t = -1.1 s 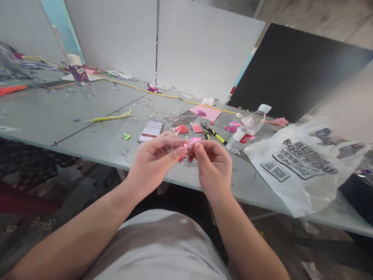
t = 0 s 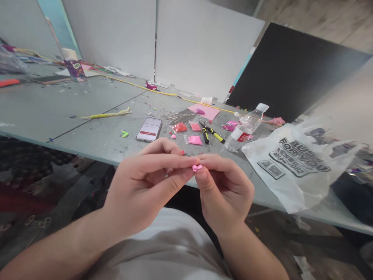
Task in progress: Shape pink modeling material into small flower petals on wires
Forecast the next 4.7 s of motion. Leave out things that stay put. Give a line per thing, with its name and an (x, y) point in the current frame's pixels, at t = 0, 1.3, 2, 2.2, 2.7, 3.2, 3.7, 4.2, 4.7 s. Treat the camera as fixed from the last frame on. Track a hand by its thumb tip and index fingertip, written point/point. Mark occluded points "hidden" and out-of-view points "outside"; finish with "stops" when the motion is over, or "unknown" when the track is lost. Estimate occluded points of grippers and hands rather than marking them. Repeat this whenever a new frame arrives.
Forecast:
pink clay flower on a wire: (195, 168) (196, 204) (193, 215) (190, 209) hidden hidden hidden hidden hidden
left hand: (195, 172)/(206, 166) (204, 207)/(220, 201) (195, 216)/(204, 221) (193, 208)/(200, 216) (178, 136)/(180, 139) (173, 139)/(177, 142) (173, 137)/(175, 139) (171, 140)/(173, 142) (173, 136)/(176, 134)
right hand: (194, 171)/(196, 168) (188, 208)/(193, 200) (177, 225)/(192, 212) (176, 220)/(190, 208) (200, 103)/(201, 116) (189, 133)/(193, 138) (189, 135)/(192, 140) stops

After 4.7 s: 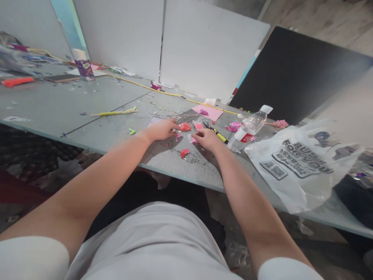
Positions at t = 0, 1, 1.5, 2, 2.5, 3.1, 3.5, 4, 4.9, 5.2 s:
small pink clay petal: hidden hidden hidden (194, 124) hidden hidden hidden hidden hidden (192, 183)
small lump of pink clay: (178, 135) (187, 127) hidden hidden hidden hidden (175, 134) stops
left hand: (177, 135)/(180, 133) (190, 127)/(189, 130) (189, 130)/(188, 130) (189, 129)/(187, 129) (181, 134)/(180, 136) (179, 133)/(180, 132) (181, 129)/(179, 129) (195, 158)/(184, 163) (190, 184)/(178, 193) (186, 176)/(186, 187)
right hand: (192, 136)/(195, 140) (188, 129)/(186, 131) (188, 130)/(189, 134) (195, 125)/(196, 129) (194, 127)/(196, 131) (191, 130)/(193, 131) (194, 126)/(195, 126) (185, 154)/(181, 152) (188, 197)/(194, 174) (191, 187)/(191, 173)

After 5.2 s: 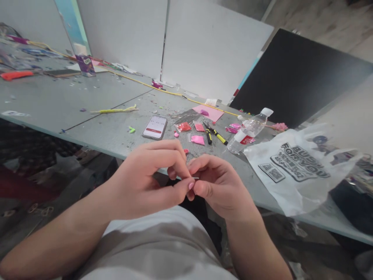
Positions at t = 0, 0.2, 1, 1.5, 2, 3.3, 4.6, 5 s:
pink clay flower on a wire: hidden hidden hidden hidden hidden (168, 145) (205, 170) (210, 193)
small pink clay petal: (191, 185) (191, 180) hidden hidden (182, 193) (223, 161) (215, 187) (215, 200)
left hand: (186, 177)/(185, 189) (186, 175)/(185, 185) (185, 166)/(174, 175) (185, 167)/(174, 178) (177, 187)/(169, 196) (169, 144)/(169, 142) (205, 171)/(208, 171) (211, 196)/(221, 192)
right hand: (191, 188)/(190, 174) (198, 189)/(197, 172) (200, 169)/(200, 166) (196, 172)/(184, 171) (177, 199)/(178, 185) (219, 161)/(216, 163) (205, 182)/(219, 182) (210, 191)/(222, 196)

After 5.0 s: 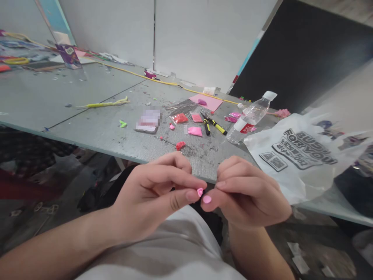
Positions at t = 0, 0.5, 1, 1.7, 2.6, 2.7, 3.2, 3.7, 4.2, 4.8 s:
pink clay flower on a wire: (200, 191) (200, 191) (201, 201) (199, 213) (196, 222) (195, 220) (193, 231) (196, 231) (190, 227) (186, 210)
small pink clay petal: (207, 199) (206, 200) (203, 204) (201, 218) hidden hidden hidden hidden hidden hidden
left hand: (202, 195)/(212, 191) (202, 196)/(214, 191) (203, 206)/(212, 203) (204, 221)/(216, 217) (196, 232)/(210, 228) (196, 230)/(210, 226) (199, 265)/(193, 238) (201, 255)/(203, 238) (195, 239)/(204, 231) (189, 226)/(197, 215)
right hand: (201, 189)/(216, 194) (202, 189)/(217, 200) (198, 194)/(216, 203) (198, 214)/(214, 210) (192, 217)/(212, 215) (194, 220)/(212, 215) (195, 236)/(207, 225) (196, 230)/(207, 221) (190, 223)/(211, 219) (173, 224)/(223, 215)

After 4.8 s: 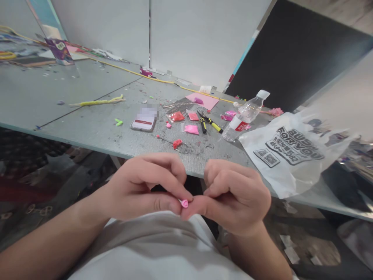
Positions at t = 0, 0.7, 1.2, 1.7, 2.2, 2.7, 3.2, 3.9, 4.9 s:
pink clay flower on a wire: (185, 204) (177, 133) hidden hidden hidden hidden hidden hidden hidden
small lump of pink clay: (169, 125) hidden hidden hidden (169, 125) (178, 118) (179, 118) (169, 121) hidden
left hand: (187, 218)/(194, 208) (177, 132)/(178, 135) (172, 132)/(175, 133) (171, 130)/(172, 132) (169, 127)/(170, 126) (177, 120)/(180, 118) (179, 121)/(180, 118) (172, 123)/(173, 121) (180, 123)/(179, 121)
right hand: (173, 217)/(219, 208) (198, 105)/(211, 122) (193, 120)/(194, 126) (191, 126)/(190, 128) (192, 125)/(190, 127) (180, 118)/(180, 120) (179, 117)/(180, 121) (186, 116)/(187, 115) (178, 121)/(179, 121)

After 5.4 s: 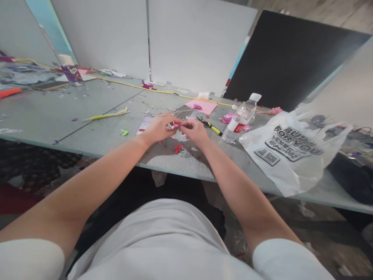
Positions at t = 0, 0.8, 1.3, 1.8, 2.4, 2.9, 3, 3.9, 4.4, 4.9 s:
left hand: (177, 128)/(180, 126) (177, 127)/(175, 127) (175, 130)/(175, 130) (174, 132)/(173, 130) (178, 120)/(177, 120) (184, 124)/(185, 124) (185, 124)/(186, 123) (185, 124)/(186, 124) (184, 121)/(180, 126) (185, 124)/(180, 127)
right hand: (178, 127)/(179, 130) (183, 127)/(187, 126) (183, 124)/(184, 126) (185, 126)/(187, 128) (185, 126)/(187, 125) (185, 123)/(184, 122) (185, 124)/(183, 122) (188, 128)/(186, 118) (185, 118)/(183, 124) (182, 122)/(185, 126)

